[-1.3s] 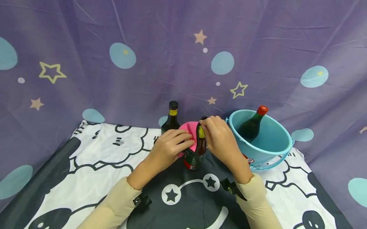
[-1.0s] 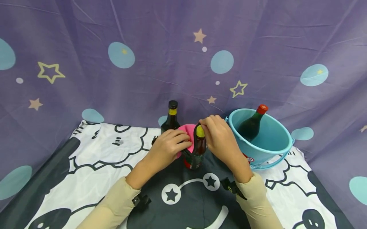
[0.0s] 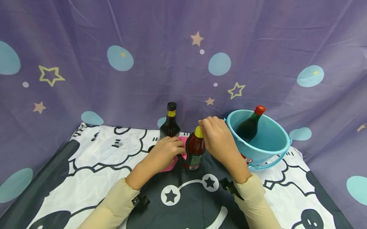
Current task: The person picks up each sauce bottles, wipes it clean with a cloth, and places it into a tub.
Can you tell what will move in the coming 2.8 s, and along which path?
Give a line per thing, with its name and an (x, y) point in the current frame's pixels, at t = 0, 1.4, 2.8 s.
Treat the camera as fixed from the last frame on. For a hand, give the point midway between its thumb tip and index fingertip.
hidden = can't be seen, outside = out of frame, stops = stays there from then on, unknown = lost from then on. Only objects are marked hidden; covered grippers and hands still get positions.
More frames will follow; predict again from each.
pink cloth with black trim: (176, 156) (168, 151) hidden
left hand: (176, 152) (166, 142) unknown
right hand: (195, 125) (190, 134) unknown

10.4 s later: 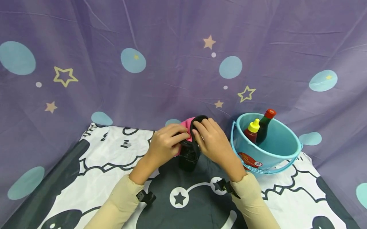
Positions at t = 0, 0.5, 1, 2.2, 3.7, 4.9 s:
pink cloth with black trim: (186, 132) (187, 136) (185, 141) (174, 155) (173, 151) (184, 139)
left hand: (181, 136) (182, 139) (179, 143) (172, 150) (170, 139) (181, 137)

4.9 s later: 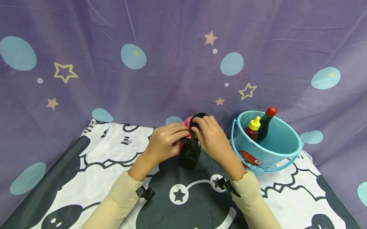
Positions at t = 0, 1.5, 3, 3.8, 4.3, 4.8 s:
pink cloth with black trim: (185, 137) (184, 144) (175, 156) (177, 154) (172, 144) (183, 147)
left hand: (182, 135) (180, 144) (172, 152) (170, 156) (170, 131) (186, 138)

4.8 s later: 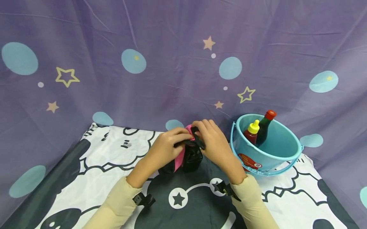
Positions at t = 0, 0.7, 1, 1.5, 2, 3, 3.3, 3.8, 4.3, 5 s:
pink cloth with black trim: (182, 149) (186, 139) (186, 140) (185, 142) (183, 143) (176, 148) (176, 149) (175, 141) (174, 131) (180, 137)
left hand: (185, 141) (181, 146) (182, 147) (181, 148) (178, 150) (172, 158) (172, 161) (165, 139) (164, 127) (175, 134)

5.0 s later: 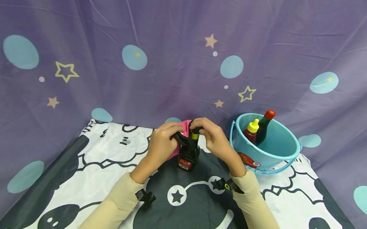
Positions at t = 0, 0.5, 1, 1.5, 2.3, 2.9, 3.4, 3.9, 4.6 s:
pink cloth with black trim: (181, 135) (179, 141) (182, 140) (187, 133) (187, 134) (186, 136) (185, 138) (183, 139) (180, 143)
left hand: (175, 132) (177, 131) (181, 136) (182, 136) (181, 139) (177, 142) (175, 143) (175, 144) (171, 147)

